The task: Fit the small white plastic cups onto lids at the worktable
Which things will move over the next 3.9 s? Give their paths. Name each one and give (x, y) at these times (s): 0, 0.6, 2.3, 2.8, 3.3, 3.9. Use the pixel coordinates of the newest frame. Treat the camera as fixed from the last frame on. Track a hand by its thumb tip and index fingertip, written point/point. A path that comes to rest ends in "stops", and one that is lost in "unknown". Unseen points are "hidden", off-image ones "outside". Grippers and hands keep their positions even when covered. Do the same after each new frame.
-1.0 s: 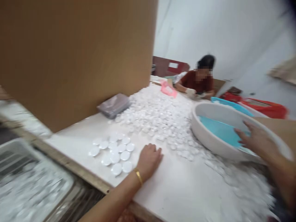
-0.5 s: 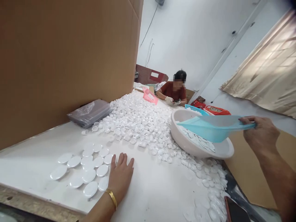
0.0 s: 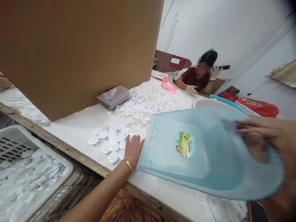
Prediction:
translucent blue plastic scoop: (206, 151) (163, 147) hidden hidden (24, 187) outside
bunch of white lids fitted with cups: (111, 139) (116, 143) (140, 149) (133, 150) outside hidden
left hand: (143, 145)/(145, 142) (115, 125)/(115, 120) (134, 148)/(132, 141) (141, 150)/(137, 140) (12, 190)/(18, 172) outside
right hand: (245, 132)/(234, 134) (186, 138)/(181, 138) unknown

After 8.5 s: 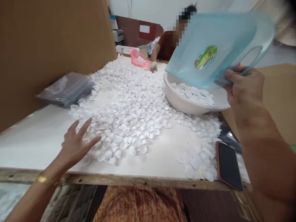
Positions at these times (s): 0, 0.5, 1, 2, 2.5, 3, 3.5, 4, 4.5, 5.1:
translucent blue plastic scoop: (217, 51) (202, 87) (180, 94) stops
small white plastic cup: hidden hidden hidden hidden (128, 166) (138, 173) stops
small white plastic cup: hidden hidden hidden hidden hidden (129, 148) (125, 162) (126, 164) (125, 166) (125, 166)
left hand: (97, 135)/(91, 121) (119, 131)/(116, 119) (112, 132)/(111, 121) (118, 158)/(118, 154) (111, 159)/(110, 161) (110, 143)/(111, 142) (103, 150)/(98, 158) (113, 138)/(113, 132) (105, 138)/(107, 133) (113, 139)/(113, 134)
right hand: (229, 72)/(229, 67) (209, 91)/(205, 86) (199, 110)/(198, 98) (125, 168)/(126, 163) (129, 163)/(124, 166) (131, 154)/(130, 152) (128, 157)/(128, 163) (127, 158)/(128, 163) (130, 154)/(132, 158) (130, 145)/(128, 140)

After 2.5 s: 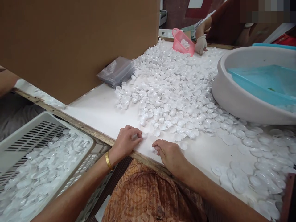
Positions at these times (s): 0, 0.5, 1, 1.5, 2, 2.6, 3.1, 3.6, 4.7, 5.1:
small white plastic cup: (156, 150) (164, 160) stops
small white plastic cup: hidden (159, 134) (154, 145) (154, 147) stops
left hand: (142, 138)/(140, 139) (142, 124)/(142, 123) (136, 128)/(132, 133) (145, 120)/(145, 115) (139, 119)/(140, 115) (144, 122)/(145, 117) (150, 123)/(148, 119) (153, 124)/(153, 123) (162, 122)/(157, 124) (142, 114)/(142, 114)
right hand: (157, 147)/(152, 148) (160, 140)/(158, 138) (156, 142)/(156, 147) (156, 142)/(155, 147) (159, 140)/(159, 144) (160, 132)/(158, 127) (158, 137)/(157, 137) (170, 129)/(168, 128) (165, 134)/(165, 134) (164, 135)/(164, 139)

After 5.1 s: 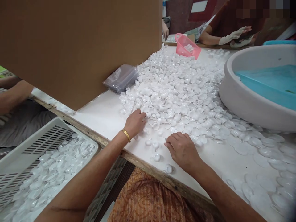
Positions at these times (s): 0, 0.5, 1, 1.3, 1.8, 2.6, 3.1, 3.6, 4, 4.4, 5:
small white plastic cup: hidden hidden hidden hidden hidden (187, 154) (188, 151) (185, 157) (184, 177) stops
left hand: (145, 119)/(145, 119) (137, 117)/(135, 122) (152, 129)/(152, 127) (149, 129)/(149, 130) (154, 131)/(153, 122) (184, 157)/(185, 153) (188, 147)/(182, 150) (186, 154)/(181, 155) (183, 152)/(179, 150) (186, 152)/(187, 148) (181, 141)/(179, 143)
right hand: (168, 141)/(168, 145) (171, 141)/(172, 146) (163, 128)/(159, 128) (158, 120)/(157, 122) (167, 122)/(165, 120) (197, 158)/(196, 158) (198, 158)/(197, 155) (189, 163)/(189, 161) (194, 170)/(193, 174) (224, 179)/(219, 173) (234, 166)/(230, 161)

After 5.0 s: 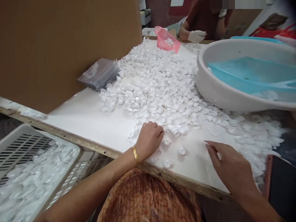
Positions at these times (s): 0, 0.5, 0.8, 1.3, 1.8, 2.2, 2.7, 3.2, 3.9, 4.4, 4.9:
left hand: (162, 132)/(162, 134) (131, 124)/(135, 121) (128, 122)/(132, 120) (133, 122)/(132, 121) (132, 129)/(136, 123) (133, 131)/(136, 122) (124, 125)/(128, 124) (137, 107)/(135, 96) (127, 109)/(124, 100) (120, 116)/(121, 115) (122, 115)/(125, 118)
right hand: (206, 147)/(204, 144) (144, 120)/(142, 117) (137, 121)/(135, 119) (137, 122)/(135, 120) (139, 127)/(135, 124) (138, 130)/(134, 122) (135, 132)/(131, 124) (149, 130)/(144, 123) (203, 147)/(207, 145) (210, 166)/(211, 159) (190, 135)/(190, 139)

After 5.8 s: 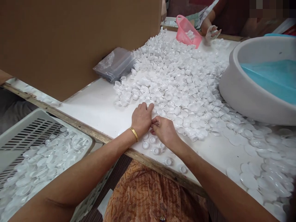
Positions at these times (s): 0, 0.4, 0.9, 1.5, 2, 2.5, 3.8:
left hand: (150, 113)/(152, 108) (153, 115)/(158, 107) (150, 113)/(155, 106) (152, 113)/(155, 104) (151, 116)/(154, 110) (150, 116)/(153, 107) (146, 106)/(147, 100)
right hand: (153, 126)/(150, 125) (154, 128)/(153, 128) (154, 131)/(152, 128) (149, 134)/(150, 129) stops

